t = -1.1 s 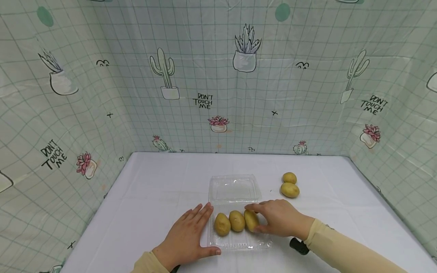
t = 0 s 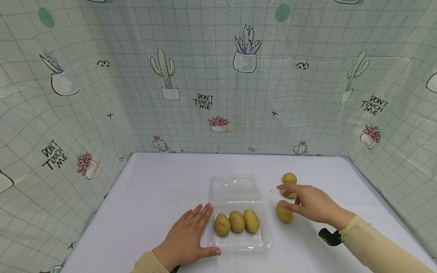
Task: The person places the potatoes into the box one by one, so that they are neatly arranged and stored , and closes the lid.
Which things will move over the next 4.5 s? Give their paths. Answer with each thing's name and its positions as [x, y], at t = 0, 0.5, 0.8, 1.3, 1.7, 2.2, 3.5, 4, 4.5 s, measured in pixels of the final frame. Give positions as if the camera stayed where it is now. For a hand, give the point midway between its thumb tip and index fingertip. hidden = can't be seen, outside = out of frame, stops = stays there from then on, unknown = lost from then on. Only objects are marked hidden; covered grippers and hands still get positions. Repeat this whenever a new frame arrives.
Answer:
right hand: [281, 196] [286, 201] [285, 205] [283, 207] [282, 207] [281, 207] [281, 209] [281, 210] [279, 204]

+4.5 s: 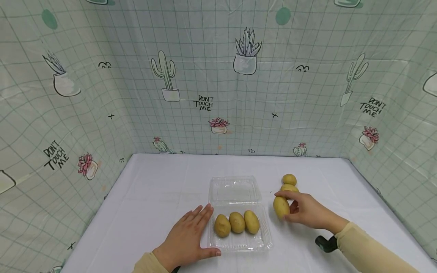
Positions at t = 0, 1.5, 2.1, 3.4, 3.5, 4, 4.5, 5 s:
oblong yellow potato: [281, 208] [234, 234] [229, 237] [223, 238] stops
right hand: [279, 205] [232, 232] [228, 232] [224, 234] [224, 234] [224, 233] [225, 233] [229, 233]

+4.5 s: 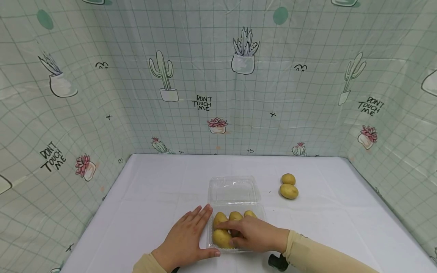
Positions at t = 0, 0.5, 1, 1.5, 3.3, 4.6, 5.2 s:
right hand: [224, 233] [228, 233] [243, 214] [265, 200] [290, 191] [284, 193] [284, 193]

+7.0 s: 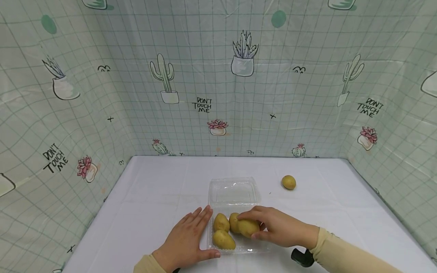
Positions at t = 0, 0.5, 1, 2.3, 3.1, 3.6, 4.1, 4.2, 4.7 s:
oval yellow potato: [249, 227] [243, 235] [242, 238] stops
right hand: [246, 226] [240, 234] [239, 237] [242, 236] stops

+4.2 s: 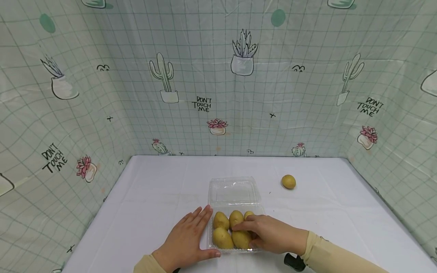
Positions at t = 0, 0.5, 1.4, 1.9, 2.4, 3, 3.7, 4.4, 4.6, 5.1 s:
right hand: [242, 237] [243, 235] [265, 203] [283, 193] [290, 184] [288, 180] [288, 181] [285, 182] stops

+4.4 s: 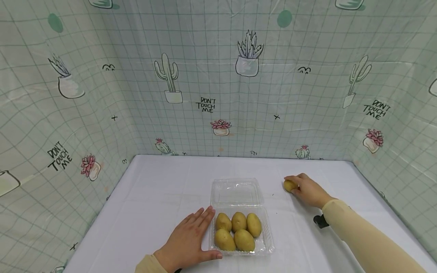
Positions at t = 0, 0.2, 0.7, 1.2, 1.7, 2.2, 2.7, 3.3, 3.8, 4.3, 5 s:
round yellow potato: [290, 185] [290, 186] [289, 188] [286, 190] [285, 191] [283, 191] [278, 192] [269, 202] [265, 214] [263, 225] [261, 233]
right hand: [289, 184] [288, 185] [286, 186] [284, 188] [284, 189] [282, 190] [277, 191] [267, 201] [263, 213] [262, 224] [260, 232]

